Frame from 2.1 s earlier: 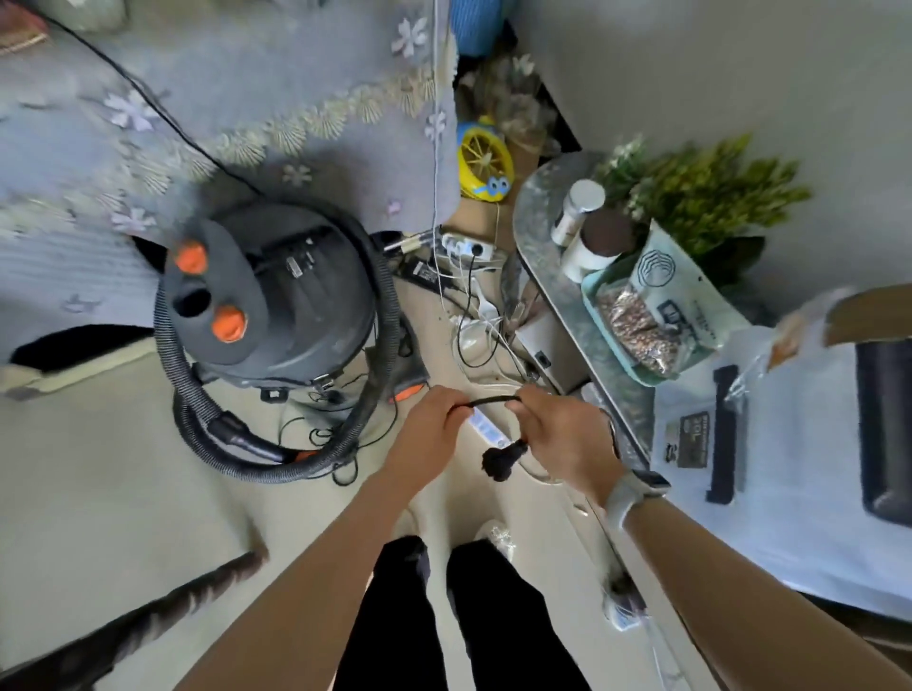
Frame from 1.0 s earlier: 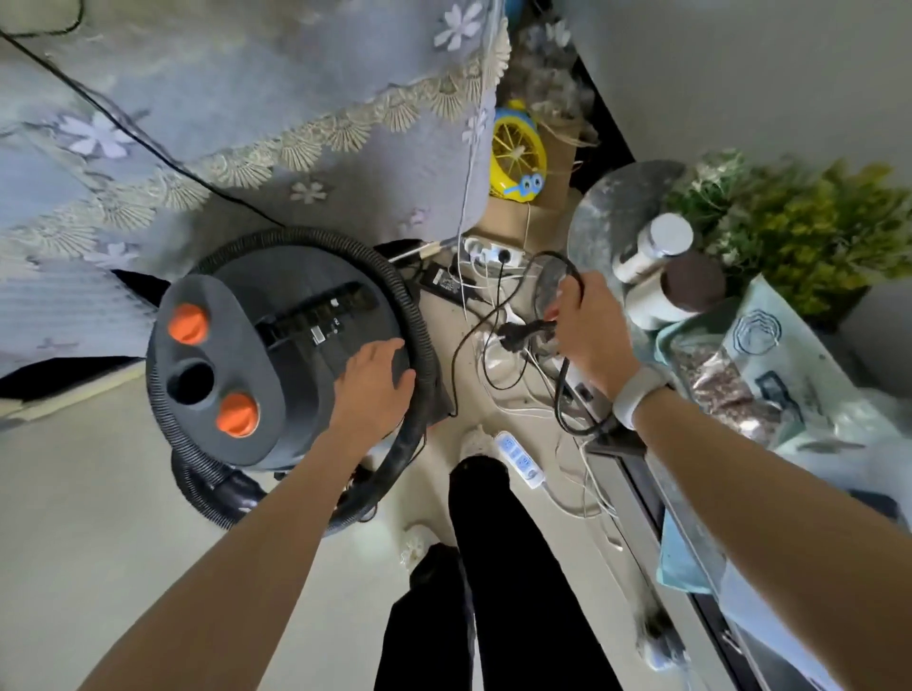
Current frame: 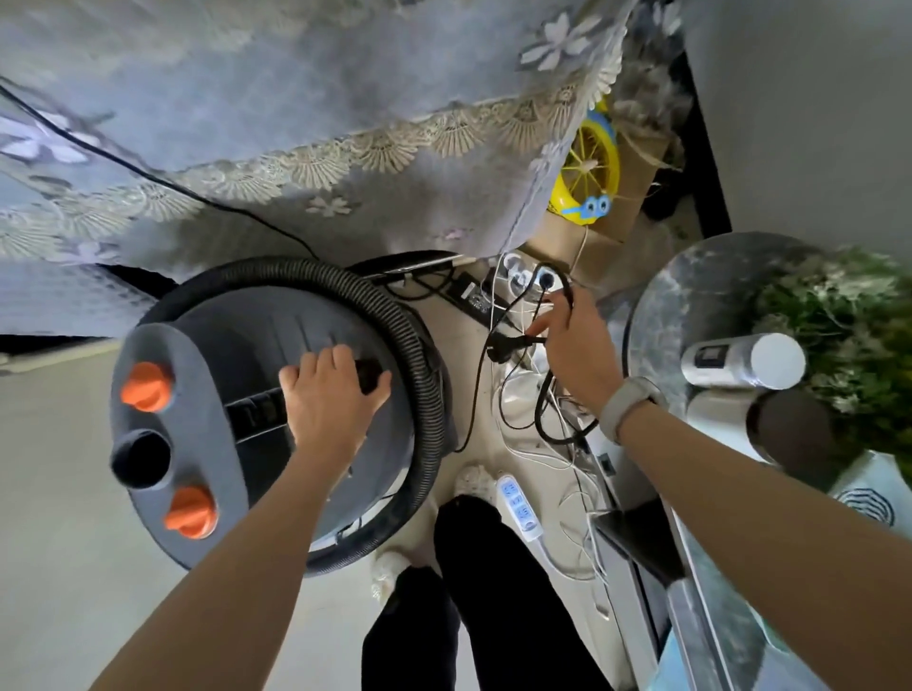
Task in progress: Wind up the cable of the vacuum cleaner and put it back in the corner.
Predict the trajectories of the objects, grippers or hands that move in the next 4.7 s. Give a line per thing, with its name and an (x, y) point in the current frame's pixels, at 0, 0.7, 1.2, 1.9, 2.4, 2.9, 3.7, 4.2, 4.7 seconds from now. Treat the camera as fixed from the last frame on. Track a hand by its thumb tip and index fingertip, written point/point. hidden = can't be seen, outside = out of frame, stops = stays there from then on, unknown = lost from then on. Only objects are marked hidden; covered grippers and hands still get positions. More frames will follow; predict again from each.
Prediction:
grey canister vacuum cleaner with orange knobs: (278, 410) (186, 432) (160, 432) (108, 434) (96, 425) (92, 424) (59, 441) stops
black power cable with plug: (524, 328) (502, 362) (439, 422) (431, 448) (423, 514) (417, 440) outside outside outside
left hand: (383, 375)/(341, 375) (289, 476)/(246, 464) (243, 492)/(223, 450) (149, 492)/(126, 453) (155, 449)/(130, 413) (175, 439)/(147, 407) outside outside outside
right hand: (556, 290)/(547, 297) (542, 321)/(545, 328) (452, 406)/(448, 411) (445, 449)/(456, 431) (423, 520)/(430, 508) (427, 459)/(434, 453) outside outside outside/(39, 310)

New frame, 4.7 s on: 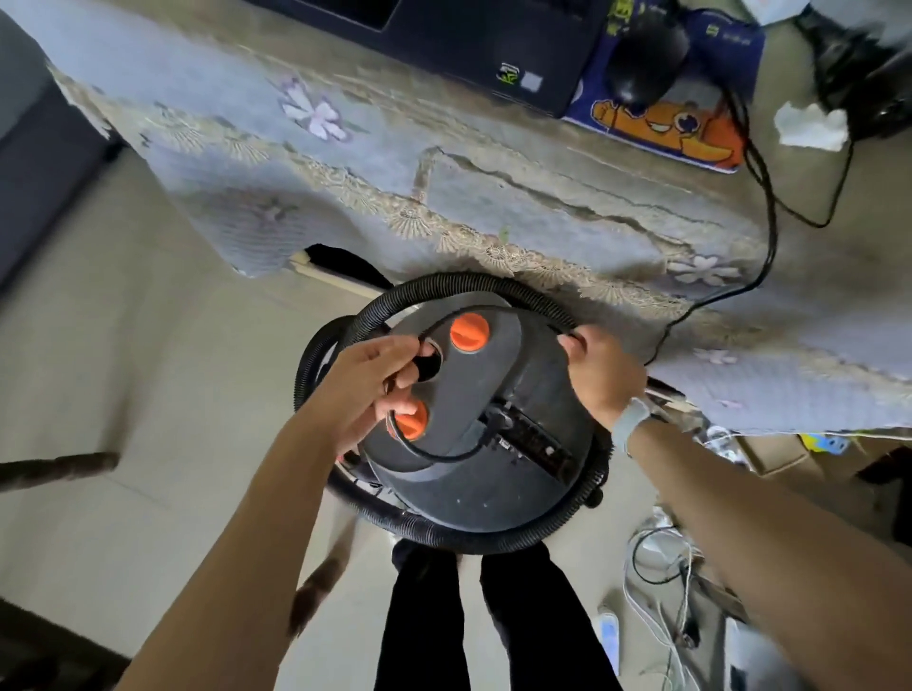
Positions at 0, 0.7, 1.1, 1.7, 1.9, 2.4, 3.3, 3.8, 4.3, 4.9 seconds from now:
grey canister vacuum cleaner with orange knobs: (470, 413) (455, 413) (462, 410) (468, 412) (464, 405) (468, 408) (221, 386) (106, 335) (44, 287) (0, 183)
black power cable with plug: (435, 342) (459, 302) (497, 282) (454, 305) hidden hidden hidden hidden outside (108, 112)
left hand: (417, 343)/(434, 359) (355, 305)/(370, 313) (397, 287)/(408, 291) (416, 305)/(411, 301) (444, 348)/(432, 318) (463, 413)/(446, 384) (168, 386)/(159, 367) (26, 326)/(16, 319) outside outside
right hand: (565, 328)/(574, 348) (504, 361)/(515, 330) (540, 335)/(540, 313) (540, 324)/(539, 304) (516, 385)/(519, 365) (486, 424)/(504, 392) (197, 387)/(218, 349) (53, 312)/(66, 282) outside/(24, 240) outside/(4, 177)

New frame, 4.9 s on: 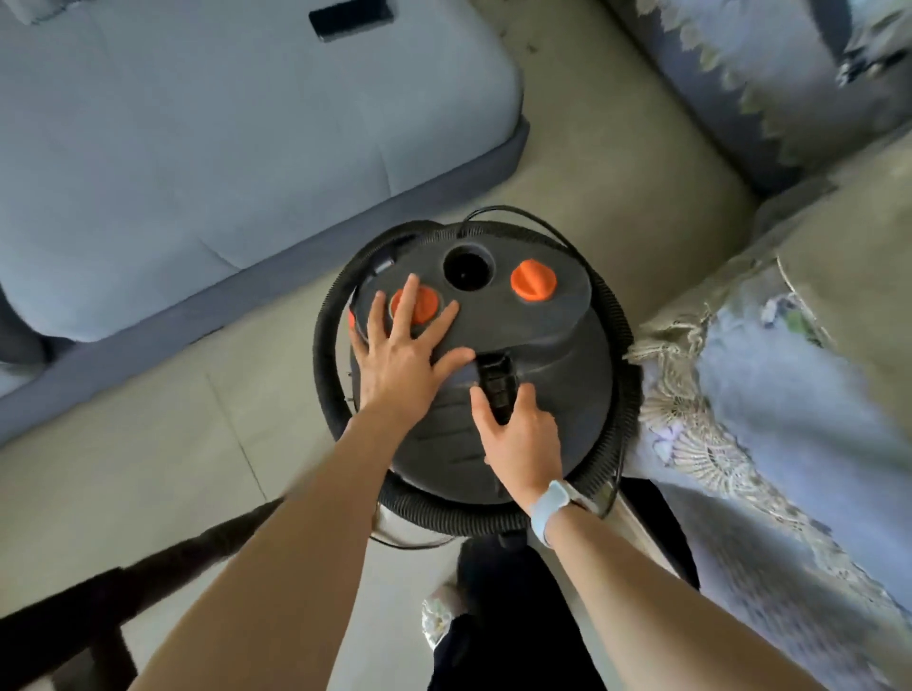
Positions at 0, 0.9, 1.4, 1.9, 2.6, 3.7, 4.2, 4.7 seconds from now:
grey canister vacuum cleaner with orange knobs: (480, 370) (570, 207) (666, 144) (658, 128) (690, 319) (690, 319) (690, 319) (663, 105)
black power cable with plug: (513, 214) (355, 389) (355, 389) (355, 389) (355, 389) (422, 115) outside (646, 28)
left hand: (474, 343)/(456, 302) (582, 168)/(597, 146) (679, 96)/(691, 73) (581, 124)/(578, 98) (359, 395)/(348, 354) (416, 142)/(400, 158) (640, 41)/outside (660, 79)/(673, 63)
right hand: (472, 383)/(510, 397) (551, 205)/(564, 237) (656, 119)/(663, 157) (624, 159)/(670, 163) (386, 430)/(408, 413) (530, 133)/(536, 135) (706, 111)/(710, 111) (653, 121)/(695, 146)

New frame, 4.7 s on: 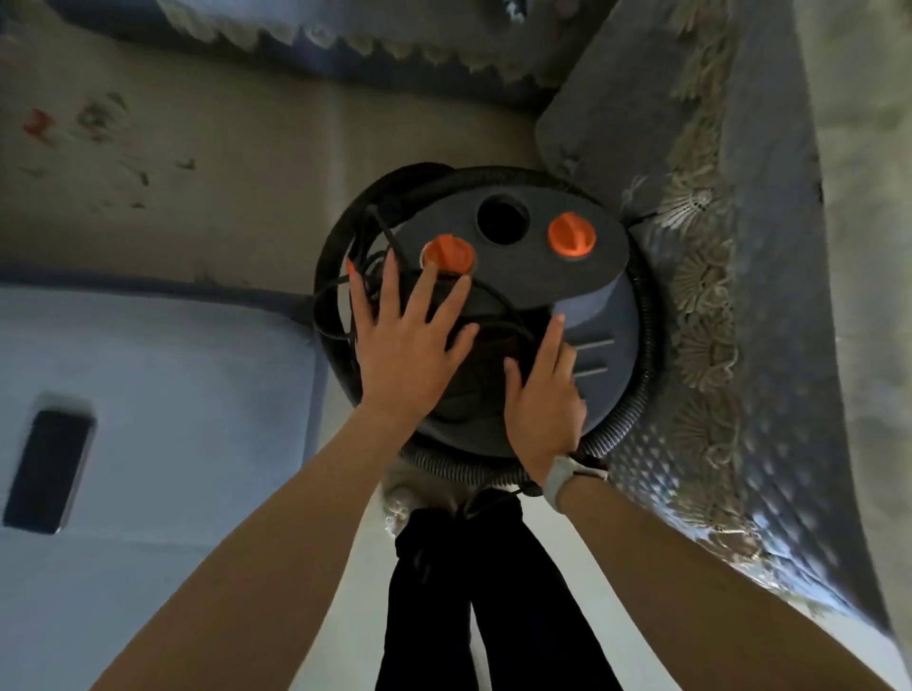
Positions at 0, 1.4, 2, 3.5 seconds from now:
grey canister vacuum cleaner with orange knobs: (492, 325) outside outside outside
black power cable with plug: (420, 313) outside outside outside
left hand: (468, 314)/(454, 274) (209, 3)/outside outside outside
right hand: (504, 354)/(549, 321) outside outside outside

